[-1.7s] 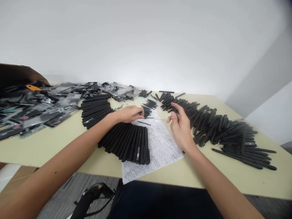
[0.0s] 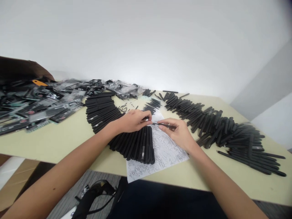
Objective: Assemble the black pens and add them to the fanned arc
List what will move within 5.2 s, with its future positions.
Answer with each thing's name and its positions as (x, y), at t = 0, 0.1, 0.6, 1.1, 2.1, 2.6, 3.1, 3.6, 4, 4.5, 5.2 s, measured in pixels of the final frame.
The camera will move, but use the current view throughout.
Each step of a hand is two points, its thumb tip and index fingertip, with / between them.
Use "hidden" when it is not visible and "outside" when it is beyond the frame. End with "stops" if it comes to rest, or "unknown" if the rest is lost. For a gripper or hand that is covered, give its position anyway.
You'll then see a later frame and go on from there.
black pen (barrel): (167, 125) (168, 125) (170, 123) (168, 125) (165, 126) (159, 126) (160, 118) (158, 117) (157, 115) (156, 117) (156, 118)
black pen cap with tip section: (146, 119) (145, 119) (141, 117) (143, 119) (149, 124) (148, 124) (146, 118) (143, 116) (142, 114) (142, 116) (142, 117)
left hand: (151, 123)/(149, 122) (152, 125)/(149, 122) (150, 119)/(148, 120) (151, 122)/(151, 122) (155, 127)/(155, 124) (157, 128)/(156, 124) (154, 120)/(152, 117) (153, 119)/(149, 118) (154, 119)/(148, 117) (154, 120)/(148, 118) (154, 123)/(149, 120)
right hand: (160, 126)/(157, 124) (160, 125)/(157, 124) (164, 122)/(161, 122) (161, 125)/(160, 124) (160, 129)/(163, 123) (163, 121)/(162, 124) (167, 118)/(168, 117) (166, 118)/(166, 117) (168, 115)/(167, 115) (167, 116)/(166, 117) (167, 117)/(168, 129)

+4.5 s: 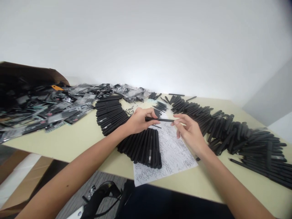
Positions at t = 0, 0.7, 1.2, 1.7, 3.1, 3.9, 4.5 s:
black pen (barrel): (163, 120) (163, 122) (164, 120) (164, 121) (164, 126) (112, 94) (113, 95)
black pen cap with tip section: (149, 119) (149, 120) (149, 119) (148, 118) (152, 124) hidden hidden
left hand: (161, 124)/(155, 121) (162, 126)/(156, 123) (160, 123)/(158, 121) (157, 122)/(155, 122) (164, 125)/(157, 128) (118, 94)/(112, 93) (117, 97)/(113, 96)
right hand: (175, 120)/(173, 120) (174, 121)/(175, 132) (177, 119)/(176, 127) (175, 123)/(176, 132) (170, 121)/(177, 138) (172, 119)/(169, 124) (172, 122)/(171, 130)

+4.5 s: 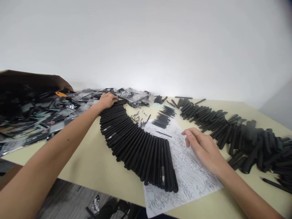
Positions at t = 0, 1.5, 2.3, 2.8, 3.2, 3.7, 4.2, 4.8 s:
black pen (barrel): hidden (223, 160) (202, 121) (185, 131) (183, 135) stops
black pen cap with tip section: hidden hidden (196, 135) (183, 135) (174, 134) (163, 133) (162, 132) hidden
left hand: (121, 101)/(118, 101) (169, 128)/(167, 127) (170, 132)/(169, 122) (177, 132)/(173, 132) (175, 138)/(164, 136) (176, 138)/(158, 137) (170, 135)/(167, 134) (167, 134)/(161, 136)
right hand: (187, 132)/(185, 141) (230, 161)/(220, 159) (202, 111)/(206, 118) (186, 133)/(189, 134) (182, 137)/(185, 139) (183, 138)/(183, 139) (186, 132)/(189, 147) (182, 137)/(184, 140)

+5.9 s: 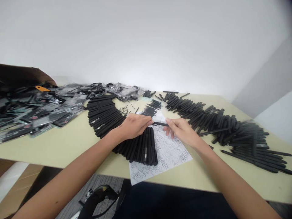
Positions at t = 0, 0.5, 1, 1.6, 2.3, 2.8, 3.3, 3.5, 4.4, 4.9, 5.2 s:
black pen (barrel): (163, 124) (170, 125) (172, 125) (177, 124) (176, 125) (178, 122) (180, 121) (182, 121) (184, 121) (178, 125) (176, 125)
black pen cap with tip section: hidden (144, 122) (145, 120) (137, 115) (138, 116) (141, 118) (140, 116) (139, 115) (124, 109) (126, 110) (124, 108)
thin black ink refill: hidden (157, 123) (158, 122) (161, 119) (159, 124) (160, 118) (160, 117) (162, 116) (130, 109) (131, 108) (135, 104)
left hand: (151, 122)/(146, 126) (152, 123)/(141, 125) (148, 120)/(147, 123) (143, 114)/(139, 117) (142, 116)/(143, 115) (149, 119)/(148, 118) (150, 118)/(148, 116) (149, 116)/(149, 115) (130, 111)/(127, 113) (130, 111)/(127, 115) (131, 107)/(127, 110)
right hand: (165, 121)/(166, 130) (165, 125)/(167, 123) (170, 126)/(164, 126) (171, 124)/(170, 128) (169, 124)/(167, 128) (170, 121)/(168, 123) (171, 119)/(172, 125) (173, 117)/(181, 129) (176, 115)/(177, 125) (169, 120)/(178, 131) (168, 121)/(175, 132)

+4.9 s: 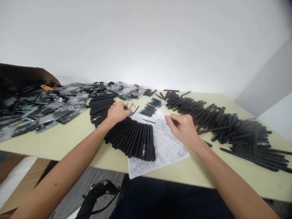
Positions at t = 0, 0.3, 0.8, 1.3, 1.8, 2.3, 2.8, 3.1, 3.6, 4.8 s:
black pen (barrel): (175, 122) (173, 123) (170, 124) (169, 125) (175, 120) (184, 114) (185, 114) (185, 114) (186, 114) (173, 123)
black pen cap with tip section: (126, 108) (124, 106) (127, 105) (134, 110) (133, 111) (137, 114) (137, 114) (137, 115) (138, 116) (140, 120)
thin black ink refill: (149, 121) (149, 121) (149, 121) (149, 121) (151, 114) (155, 114) (156, 113) (156, 114) (157, 115) (155, 123)
left hand: (130, 110)/(127, 114) (130, 106)/(127, 109) (131, 108)/(127, 109) (141, 111)/(136, 114) (140, 109)/(138, 112) (146, 116)/(143, 114) (147, 116)/(145, 114) (147, 117)/(146, 115) (149, 120)/(148, 118) (151, 124)/(148, 124)
right hand: (167, 118)/(175, 129) (166, 119)/(173, 129) (164, 125)/(163, 124) (165, 126)/(164, 128) (171, 119)/(169, 121) (175, 111)/(172, 112) (177, 111)/(173, 112) (178, 111)/(173, 111) (178, 110)/(173, 112) (161, 124)/(160, 124)

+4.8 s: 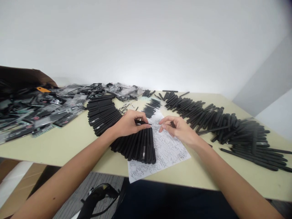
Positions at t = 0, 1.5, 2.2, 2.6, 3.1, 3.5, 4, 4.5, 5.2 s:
black pen (barrel): (173, 124) (167, 123) (161, 125) (156, 126) (155, 119) (153, 118) (154, 118) (154, 120) (156, 122)
left hand: (151, 126)/(148, 125) (148, 121)/(147, 121) (152, 127)/(152, 123) (153, 128)/(153, 125) (150, 121)/(148, 118) (149, 122)/(146, 119) (149, 122)/(145, 120) (151, 124)/(146, 122) (151, 126)/(148, 122)
right hand: (161, 125)/(161, 125) (161, 125)/(158, 121) (159, 127)/(157, 125) (158, 126)/(158, 133) (162, 119)/(164, 119) (161, 118)/(161, 121) (163, 117)/(161, 118) (162, 117)/(163, 123) (162, 117)/(166, 135)

